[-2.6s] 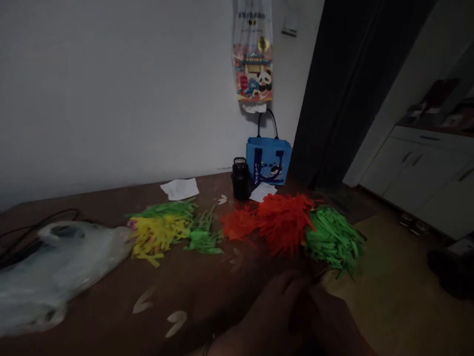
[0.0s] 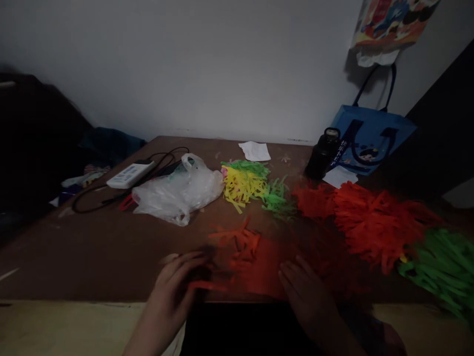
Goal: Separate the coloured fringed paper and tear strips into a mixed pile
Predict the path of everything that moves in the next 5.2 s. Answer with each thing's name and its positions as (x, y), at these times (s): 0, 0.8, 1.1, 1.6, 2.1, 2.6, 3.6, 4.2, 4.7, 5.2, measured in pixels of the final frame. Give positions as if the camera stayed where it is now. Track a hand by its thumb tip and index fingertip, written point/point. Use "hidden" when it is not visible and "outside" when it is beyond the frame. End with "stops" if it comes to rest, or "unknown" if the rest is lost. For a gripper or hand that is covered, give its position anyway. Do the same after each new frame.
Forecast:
orange fringed paper sheet: (263, 267) (273, 267) (271, 265) (271, 262) (272, 272) (269, 270) (271, 279) (267, 278) (270, 277) (274, 276)
left hand: (196, 280)/(207, 262) (257, 266)/(260, 270) (255, 256)/(258, 247) (258, 262)/(260, 245) (253, 280)/(256, 284) (246, 269)/(253, 269) (249, 277)/(254, 283) (258, 285)/(264, 287) (252, 275)/(256, 282) (262, 275)/(267, 285)
right hand: (296, 289)/(278, 275) (293, 261)/(289, 262) (289, 249)/(284, 247) (278, 272)/(278, 281) (289, 275)/(286, 282) (292, 256)/(288, 259) (300, 275)/(294, 282) (275, 279)/(270, 285) (291, 268)/(286, 276) (290, 268)/(281, 273)

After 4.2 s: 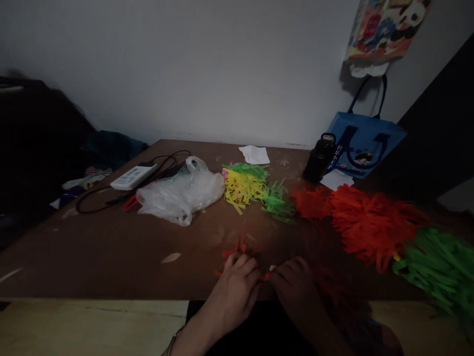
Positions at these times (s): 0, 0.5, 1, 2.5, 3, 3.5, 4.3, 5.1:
orange fringed paper sheet: (267, 276) (269, 275) (273, 274) hidden hidden hidden (298, 272) (304, 279)
left hand: (258, 282)/(264, 285) (252, 273)/(256, 280) (262, 273)/(266, 283) (229, 262)/(233, 270) (200, 184)/(197, 178) (225, 244)/(227, 243) (254, 284)/(255, 279) (257, 294)/(263, 295)
right hand: (274, 277)/(270, 283) (289, 266)/(285, 274) (289, 267)/(280, 271) unknown

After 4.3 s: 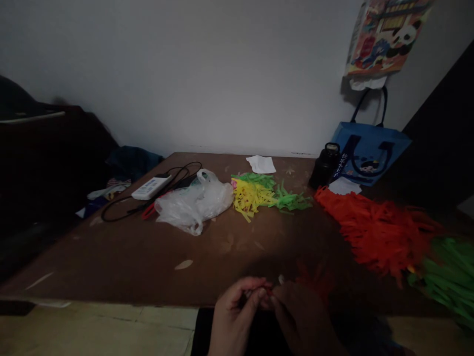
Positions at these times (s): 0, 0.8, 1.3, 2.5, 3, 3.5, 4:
orange fringed paper sheet: (307, 280) (313, 286) (307, 295) (281, 245) (261, 191) stops
orange fringed paper sheet: (335, 206) (335, 206) (335, 206) (335, 206) (335, 200) (297, 250) (273, 270)
left hand: (265, 289)/(265, 286) (267, 300)/(274, 301) (270, 300)/(272, 313) (241, 211)/(241, 213) (255, 211)/(255, 201) (278, 270)/(281, 273) (222, 267)/(232, 254)
right hand: (280, 299)/(271, 306) (283, 304)/(274, 309) (279, 308)/(273, 303) (316, 247)/(310, 238) (331, 205)/(335, 208) (291, 283)/(288, 282) (303, 298)/(285, 285)

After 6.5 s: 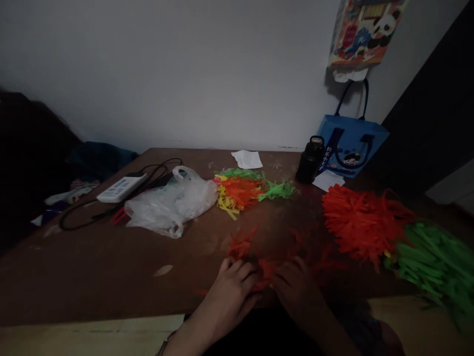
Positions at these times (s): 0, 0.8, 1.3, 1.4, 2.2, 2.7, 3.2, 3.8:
left hand: (257, 294)/(263, 283) (244, 272)/(247, 271) (251, 283)/(258, 278) (252, 284)/(259, 281) (246, 272)/(249, 270) (254, 281)/(257, 284) (247, 277)/(251, 282) (260, 276)/(259, 281)
right hand: (276, 280)/(273, 286) (287, 261)/(288, 270) (274, 275)/(273, 285) (272, 276)/(270, 282) (289, 261)/(286, 263) (261, 275)/(263, 280) (288, 273)/(285, 282) (269, 275)/(268, 278)

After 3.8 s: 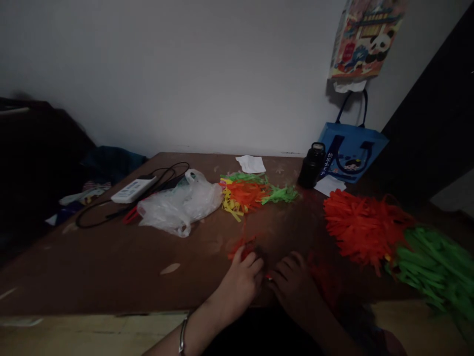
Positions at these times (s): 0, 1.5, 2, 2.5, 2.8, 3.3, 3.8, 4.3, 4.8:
orange fringed paper sheet: (268, 274) hidden hidden hidden (300, 273) (307, 275) (311, 284) (304, 286) (307, 292)
left hand: (263, 277)/(262, 281) (255, 280)/(258, 291) (200, 199)/(197, 195) (214, 225)/(213, 228) (257, 277)/(254, 276) (264, 278)/(263, 283) (264, 288)/(265, 301) (263, 294)/(266, 304) (264, 295)/(265, 307)
right hand: (272, 276)/(271, 278) (274, 294)/(259, 289) unknown

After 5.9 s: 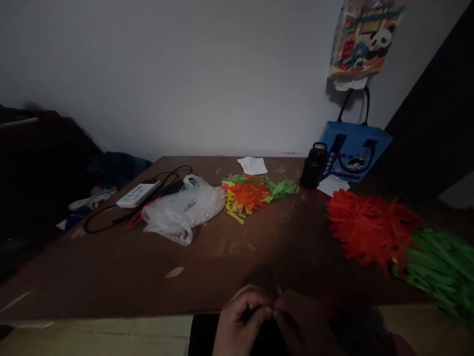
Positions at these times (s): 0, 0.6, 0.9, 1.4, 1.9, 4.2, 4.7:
orange fringed paper sheet: (311, 305) (283, 307) (279, 304) (276, 279) (253, 186) hidden hidden
left hand: (269, 308)/(270, 315) (258, 304)/(262, 315) (256, 303)/(261, 313) (243, 240)/(243, 247) (247, 232)/(246, 216) unknown
right hand: (279, 307)/(277, 319) (275, 313)/(272, 315) (275, 304)/(271, 305) (296, 287)/(293, 271) (373, 235)/(395, 220) unknown

